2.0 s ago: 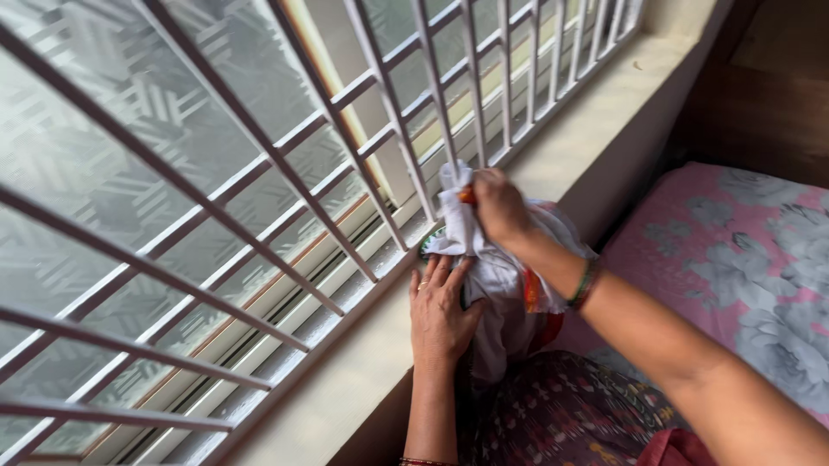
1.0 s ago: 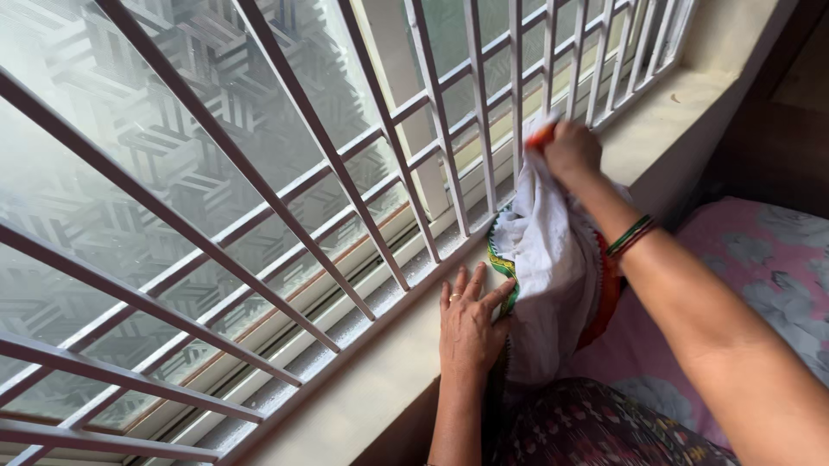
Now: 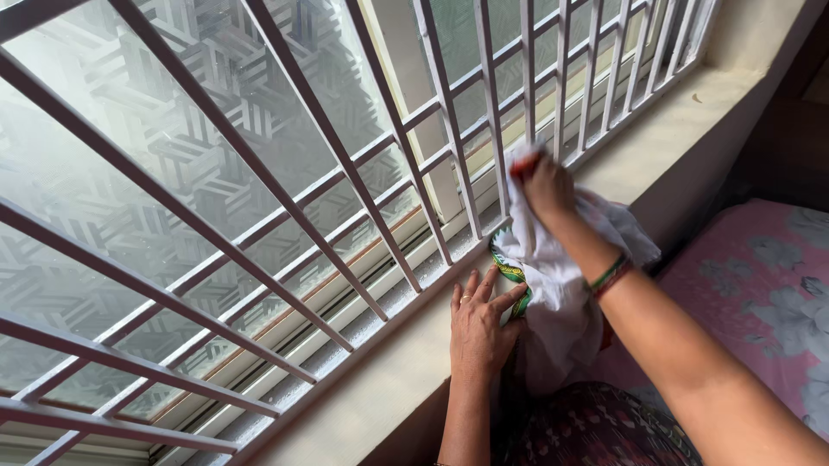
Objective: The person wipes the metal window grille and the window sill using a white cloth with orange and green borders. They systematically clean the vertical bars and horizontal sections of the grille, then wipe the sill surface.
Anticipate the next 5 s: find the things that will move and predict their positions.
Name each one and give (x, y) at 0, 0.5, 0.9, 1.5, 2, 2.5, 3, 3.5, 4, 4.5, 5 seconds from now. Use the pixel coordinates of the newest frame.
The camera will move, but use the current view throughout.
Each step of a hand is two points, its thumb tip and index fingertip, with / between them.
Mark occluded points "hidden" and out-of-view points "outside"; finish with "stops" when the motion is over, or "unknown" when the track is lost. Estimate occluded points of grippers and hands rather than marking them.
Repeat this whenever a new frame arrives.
white cloth with orange and green borders: (560, 274) (537, 259) (550, 298) (512, 283) (496, 318) (468, 337) (443, 329) (433, 348) (409, 375) (381, 396) (372, 445)
left hand: (523, 330)/(526, 288) (522, 324)/(523, 292) (521, 326)/(522, 293) (509, 305)/(508, 293) (421, 333)/(427, 312) (389, 328)/(399, 315) (372, 317)/(380, 307) (344, 327)/(345, 320) (327, 350)/(312, 352) (253, 424)/(241, 437) (260, 431)/(248, 440)
right hand: (521, 164)/(535, 154) (506, 157)/(513, 149) (517, 209)/(519, 197) (462, 191)/(475, 187) (487, 224)/(487, 217) (444, 253)/(442, 240) (405, 253)/(415, 228) (425, 278)/(425, 262) (357, 278)/(361, 267) (380, 320)/(381, 310) (355, 349)/(350, 341)

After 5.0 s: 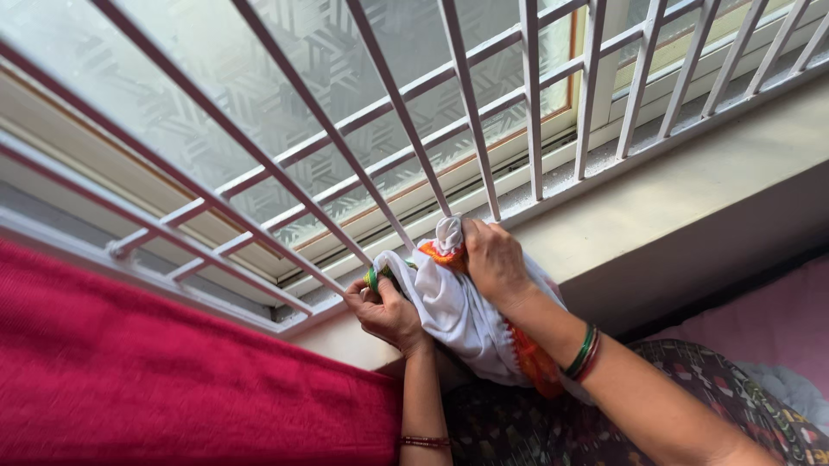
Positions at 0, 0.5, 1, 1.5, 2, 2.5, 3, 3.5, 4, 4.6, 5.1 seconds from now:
white cloth with orange and green borders: (466, 317) (452, 315) (455, 327) (469, 336) (464, 341) (463, 341) (459, 337) (458, 333) (444, 342) (432, 340) (432, 337)
left hand: (380, 278)/(370, 281) (380, 278)/(370, 278) (312, 310)/(322, 299) (340, 225)/(339, 229) (304, 218)/(336, 208) (347, 246)/(348, 241) (327, 200)/(301, 202) (296, 216)/(287, 214) (246, 290)/(234, 275) (224, 245)/(210, 257) (248, 243)/(235, 222)
right hand: (470, 236)/(467, 228) (393, 210)/(389, 192) (442, 266)/(432, 250) (451, 263)/(451, 245) (455, 260)/(456, 241) (450, 255)/(455, 241) (452, 256)/(454, 240) (459, 257)/(457, 236) (459, 257)/(458, 238) (457, 258)/(456, 240) (452, 255)/(455, 241)

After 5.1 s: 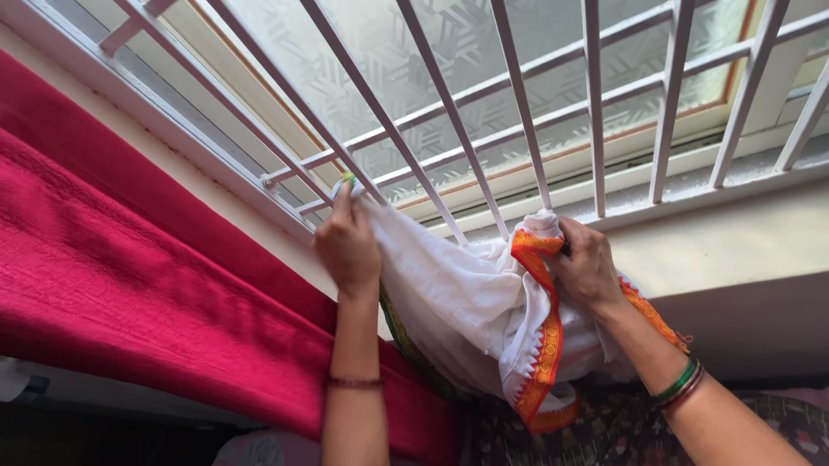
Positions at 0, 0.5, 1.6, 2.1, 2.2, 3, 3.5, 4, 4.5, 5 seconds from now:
white cloth with orange and green borders: (499, 313) (489, 315) (521, 316) (525, 307) (525, 316) (541, 317) (544, 327) (553, 322) (547, 330) (551, 306)
left hand: (359, 199)/(353, 181) (312, 237)/(287, 222) (414, 202)/(400, 181) (456, 170)/(455, 150) (448, 186)/(447, 169) (489, 178)/(481, 156) (513, 148)/(508, 127) (517, 177)/(510, 147) (526, 140)/(529, 129) (526, 192)/(520, 190)
right hand: (534, 242)/(541, 230) (535, 249)/(540, 232) (540, 246)/(545, 228) (541, 246)/(546, 230) (545, 244)/(545, 228) (540, 243)/(543, 228) (543, 244)/(543, 229) (543, 244)/(545, 234) (540, 245)/(545, 232) (589, 230)/(587, 221)

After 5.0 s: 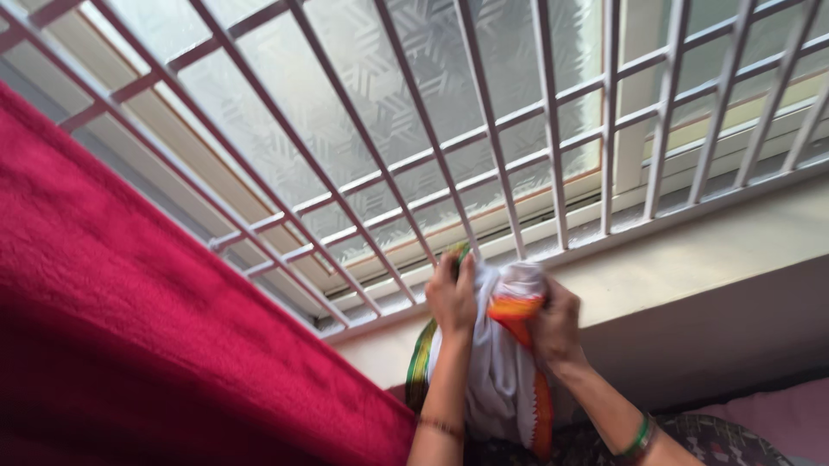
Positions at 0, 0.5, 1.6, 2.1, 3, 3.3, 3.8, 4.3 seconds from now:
white cloth with orange and green borders: (495, 356) (510, 343) (540, 335) (555, 325) (571, 314) (572, 313) (596, 301) (591, 313)
left hand: (465, 252)/(459, 249) (467, 300)/(449, 283) (475, 303)/(465, 286) (482, 299)/(474, 283) (490, 303)/(485, 287) (488, 302)/(484, 286) (491, 301)/(487, 287) (488, 305)/(486, 293)
right hand: (520, 284)/(518, 275) (475, 208)/(469, 181) (543, 188)/(543, 164) (583, 170)/(563, 152) (616, 146)/(610, 131) (632, 154)/(620, 137) (694, 138)/(682, 136) (692, 148)/(675, 130)

